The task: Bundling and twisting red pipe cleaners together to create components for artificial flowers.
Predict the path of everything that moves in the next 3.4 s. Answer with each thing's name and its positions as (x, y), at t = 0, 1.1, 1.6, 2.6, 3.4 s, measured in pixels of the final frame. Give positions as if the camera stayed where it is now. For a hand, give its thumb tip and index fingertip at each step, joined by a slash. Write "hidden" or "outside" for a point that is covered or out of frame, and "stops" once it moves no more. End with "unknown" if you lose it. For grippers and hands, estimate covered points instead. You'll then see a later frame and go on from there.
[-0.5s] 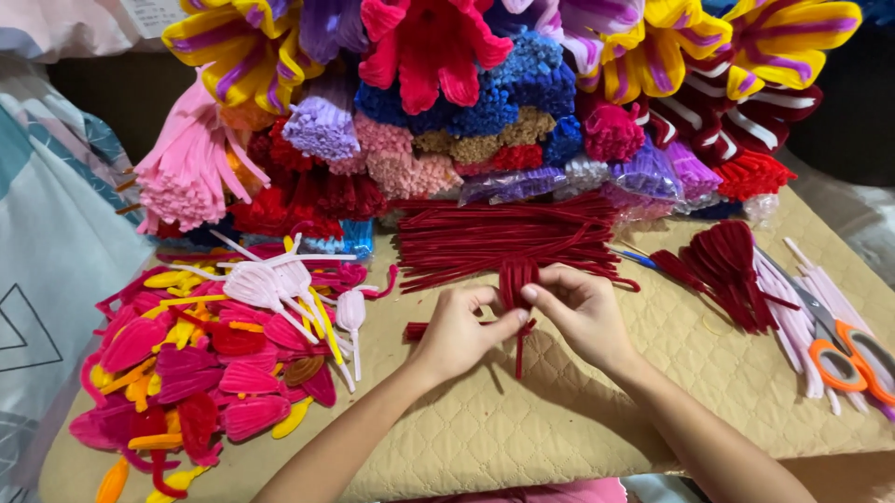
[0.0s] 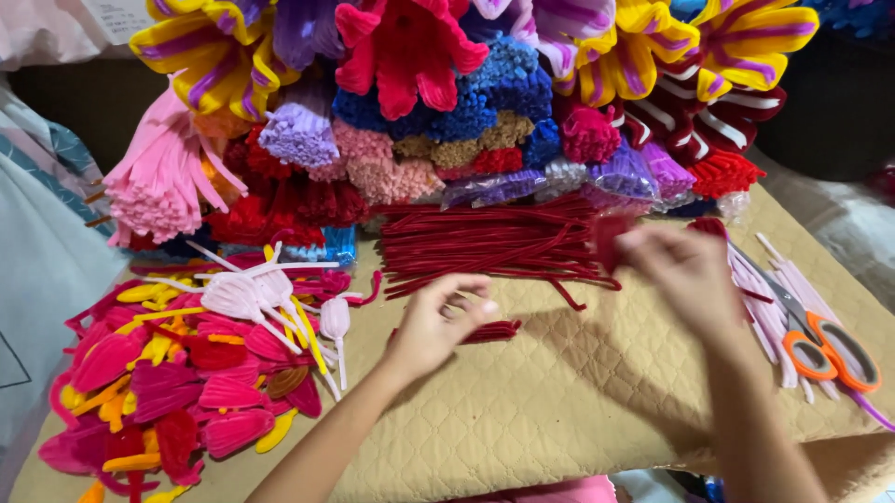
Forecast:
dark red pipe cleaner petal: (613, 242) (680, 270) stops
long dark red pipe cleaner: hidden hidden (536, 97) (441, 172) (359, 234)
left hand: (492, 308)/(492, 282) (398, 251)/(392, 223) (420, 273)/(413, 245) (407, 254)/(422, 246) (402, 244)/(413, 245)
right hand: (628, 240)/(617, 237) (490, 250)/(489, 247) (530, 173)/(524, 171) (464, 342)/(461, 335) (456, 296)/(451, 304)

